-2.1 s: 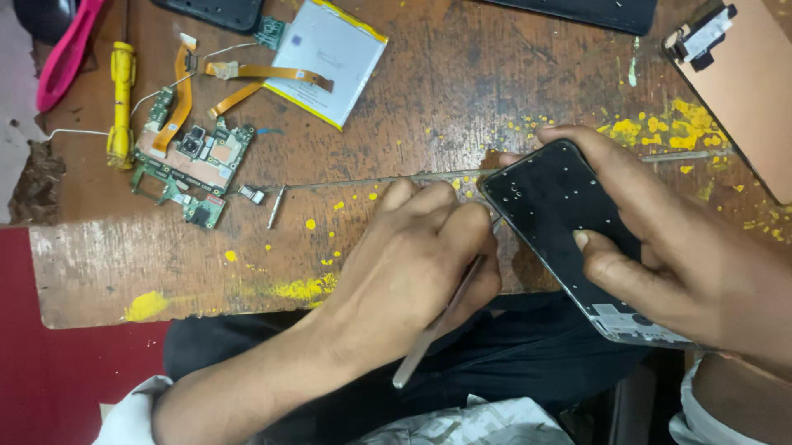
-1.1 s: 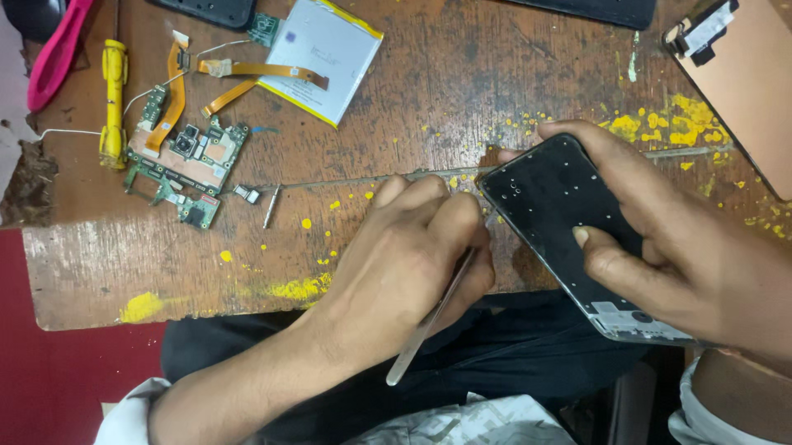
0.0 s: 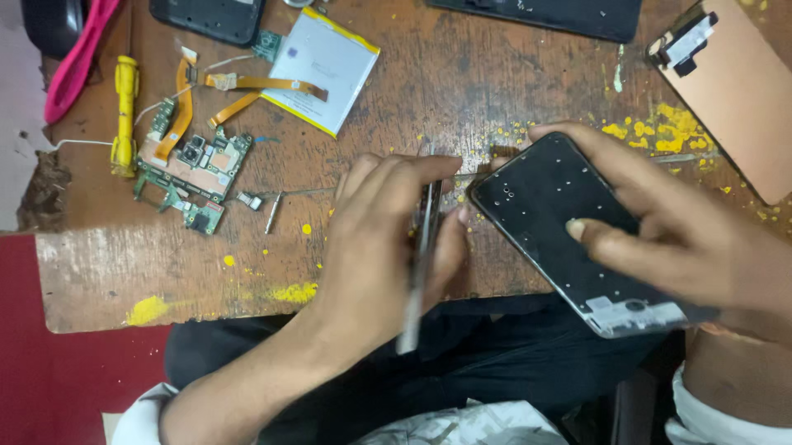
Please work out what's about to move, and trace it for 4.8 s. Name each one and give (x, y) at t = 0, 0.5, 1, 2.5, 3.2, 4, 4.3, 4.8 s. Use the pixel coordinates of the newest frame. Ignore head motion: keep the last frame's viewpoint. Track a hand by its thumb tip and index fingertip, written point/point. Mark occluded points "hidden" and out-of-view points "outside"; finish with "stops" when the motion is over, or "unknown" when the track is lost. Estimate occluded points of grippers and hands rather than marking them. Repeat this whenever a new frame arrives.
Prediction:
black phone frame: (582, 240) (577, 250) (623, 252) (491, 243) (465, 235) stops
metal tweezers: (423, 250) (381, 263) (462, 266) (468, 259) (497, 249) (489, 252) stops
left hand: (460, 212)/(456, 158) (430, 207)/(433, 162) (555, 252)/(544, 191) (530, 225)/(546, 173) (540, 221)/(527, 205) (522, 230)/(520, 208) stops
right hand: (583, 244)/(559, 141) (642, 302)/(607, 232) (642, 276)/(697, 146) (534, 306)/(555, 172) (539, 287)/(562, 196) stops

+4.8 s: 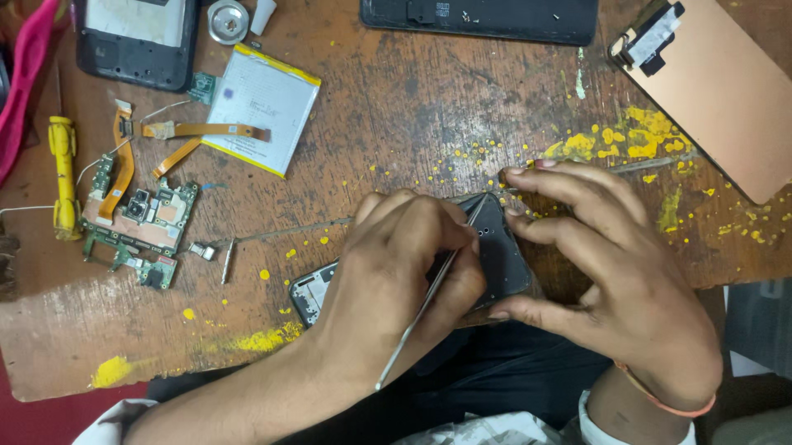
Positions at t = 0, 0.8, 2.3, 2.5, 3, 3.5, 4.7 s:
black phone frame: (412, 272) (392, 267) stops
left hand: (468, 269)/(455, 250) (477, 255)/(452, 248) (482, 262)/(459, 242) (478, 264)/(455, 245) (472, 252)/(457, 238) (467, 255)/(452, 239) (478, 250)/(456, 234)
right hand: (502, 318)/(515, 226) (469, 303)/(502, 253) (469, 297)/(494, 258) (472, 296)/(495, 261) stops

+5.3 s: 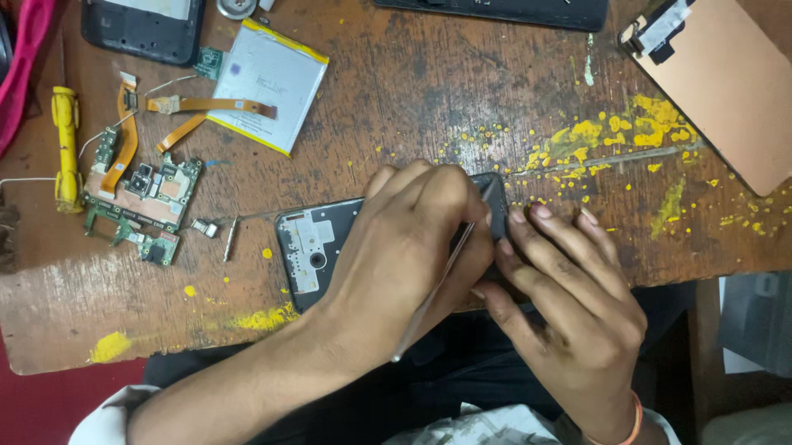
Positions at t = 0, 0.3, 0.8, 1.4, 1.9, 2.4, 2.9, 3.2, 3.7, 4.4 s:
left hand: (492, 231)/(474, 213) (490, 235)/(468, 217) (488, 232)/(474, 212) (490, 251)/(474, 226) (493, 237)/(469, 216) (478, 242)/(458, 222) (479, 238)/(458, 221) (479, 242)/(459, 222) (486, 235)/(464, 225) (492, 244)/(475, 228)

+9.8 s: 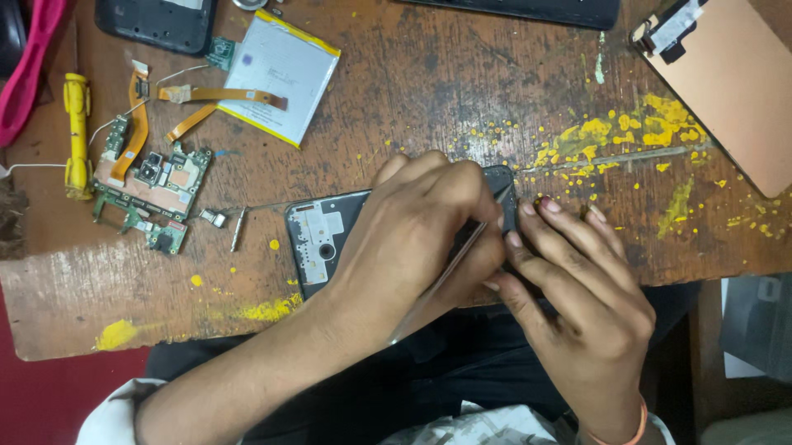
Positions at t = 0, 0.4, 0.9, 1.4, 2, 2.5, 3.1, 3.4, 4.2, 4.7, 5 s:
black phone frame: (403, 237) (403, 237) (397, 252) (419, 247) (417, 236) (453, 249) (448, 240) stops
metal tweezers: (452, 265) (423, 254) (435, 317) (356, 352) (330, 310) (462, 348) (436, 256) (434, 255) (493, 275) (484, 257) (483, 254)
left hand: (501, 243)/(485, 220) (484, 206)/(457, 199) (506, 314)/(514, 238) (444, 291)/(450, 211) (393, 242)/(379, 210) (502, 350)/(471, 295) (486, 282)/(475, 194) (479, 286)/(467, 203) (532, 247)/(514, 226) (535, 228)/(516, 220) (536, 230)/(517, 222)
right hand: (497, 271)/(513, 236) (494, 275)/(513, 238) (500, 195)/(517, 178) (576, 133)/(591, 113) (621, 190)/(608, 155) (562, 224)/(555, 168) (560, 228)/(558, 170) (558, 231)/(556, 171) (530, 299)/(567, 209) (529, 287)/(565, 210) (530, 289)/(562, 214)

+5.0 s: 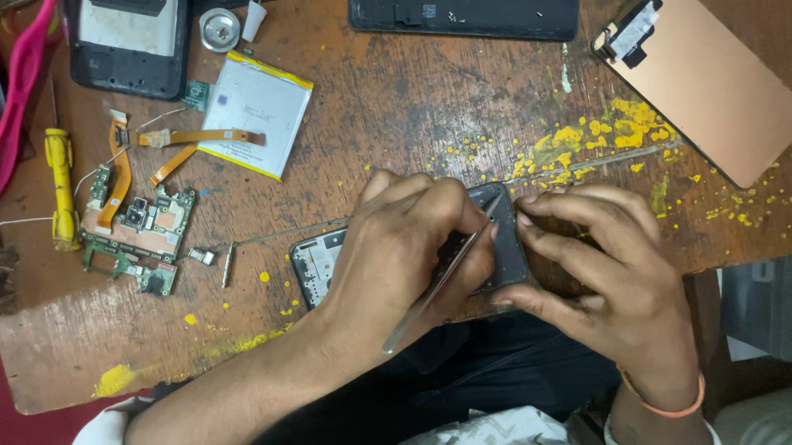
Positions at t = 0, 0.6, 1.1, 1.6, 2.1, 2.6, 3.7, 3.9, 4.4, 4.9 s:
metal tweezers: (444, 274) (446, 276) (446, 279) (442, 276) (442, 275) (443, 273) (447, 283) (454, 293) (449, 282) (448, 279)
right hand: (501, 303)/(522, 227) (501, 302)/(522, 229) (503, 300)/(521, 231) (504, 293)/(520, 230) stops

